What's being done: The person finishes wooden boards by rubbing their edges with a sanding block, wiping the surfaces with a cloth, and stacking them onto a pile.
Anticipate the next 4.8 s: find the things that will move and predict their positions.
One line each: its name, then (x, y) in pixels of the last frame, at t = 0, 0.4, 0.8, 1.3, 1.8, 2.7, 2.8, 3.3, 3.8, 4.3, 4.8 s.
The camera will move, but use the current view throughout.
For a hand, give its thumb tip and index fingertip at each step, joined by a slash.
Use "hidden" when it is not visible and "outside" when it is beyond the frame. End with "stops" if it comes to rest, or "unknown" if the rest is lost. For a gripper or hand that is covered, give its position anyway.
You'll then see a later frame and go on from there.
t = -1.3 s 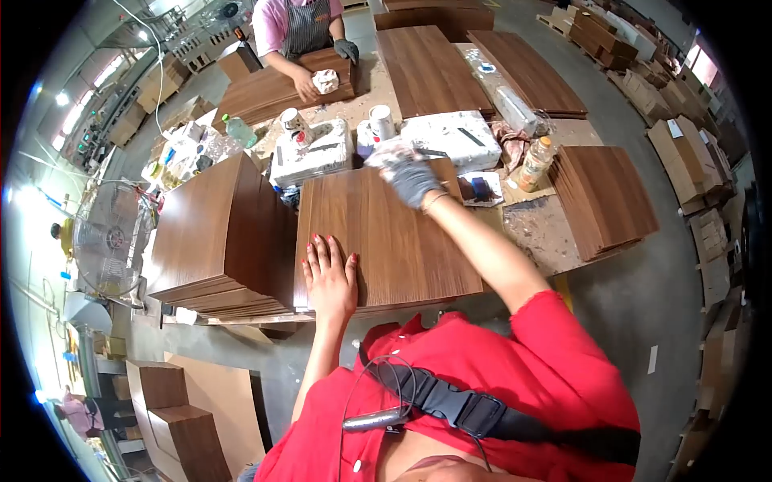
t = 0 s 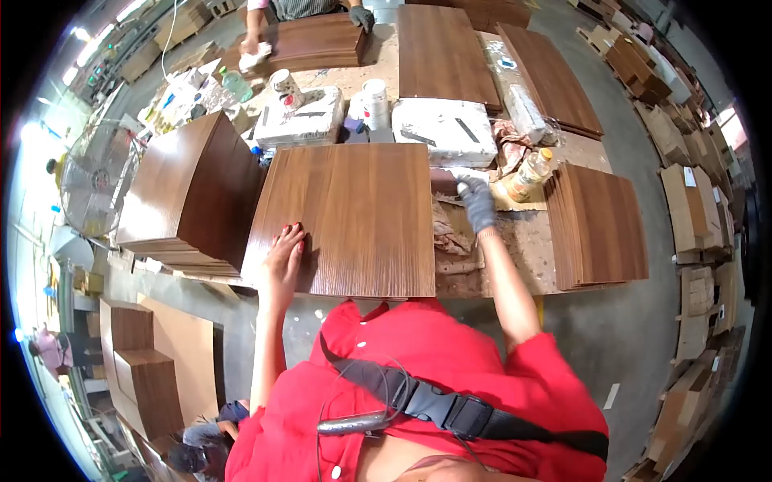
blue sanding block: hidden (467, 176) (453, 156) (430, 154) (436, 249) (442, 239) (418, 235) (290, 208) (242, 195) (235, 196) (225, 191)
stained white paper cup: (286, 89) (286, 89) (286, 89) (286, 89) (286, 89) (286, 89) (286, 89) (286, 89) (275, 89) (276, 83) (266, 172)
left hand: (298, 246)/(301, 233) (271, 244)/(289, 241) (346, 229)/(336, 204) (352, 231)/(339, 204) (352, 231)/(340, 203) (361, 249)/(360, 228) (377, 264)/(373, 236) (301, 228)/(293, 210) (270, 217)/(266, 210) (266, 218)/(262, 210) (254, 211)/(248, 196)
right hand: (454, 190)/(455, 181) (470, 176)/(466, 168) (452, 163)/(450, 152) (435, 167)/(433, 146) (444, 264)/(441, 236) (451, 243)/(438, 226) (419, 245)/(418, 211) (346, 222)/(339, 188) (269, 91)/(281, 63) (271, 80)/(273, 58) (277, 147)/(274, 141)

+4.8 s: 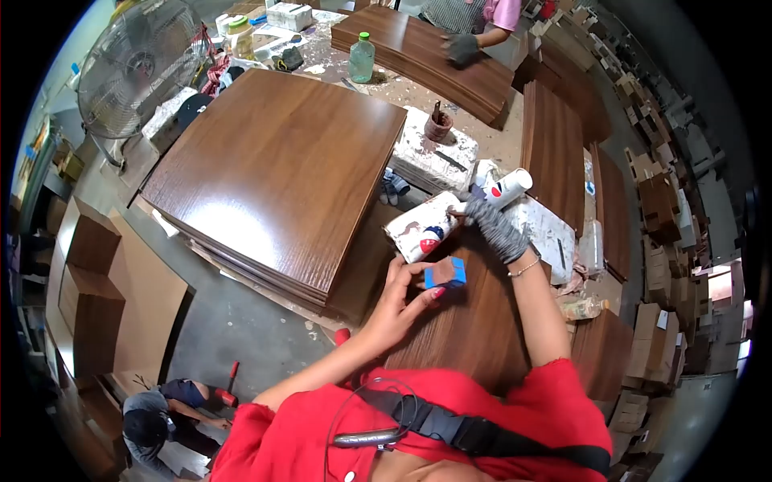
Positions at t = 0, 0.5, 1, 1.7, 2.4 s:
thin putty applicator stick: (435, 112) (435, 112) (441, 113) (447, 121) (488, 186)
right hand: (458, 212)/(450, 198) (434, 109)/(434, 90) (445, 112)/(446, 109) (456, 117)/(457, 117) (513, 194)/(507, 192)

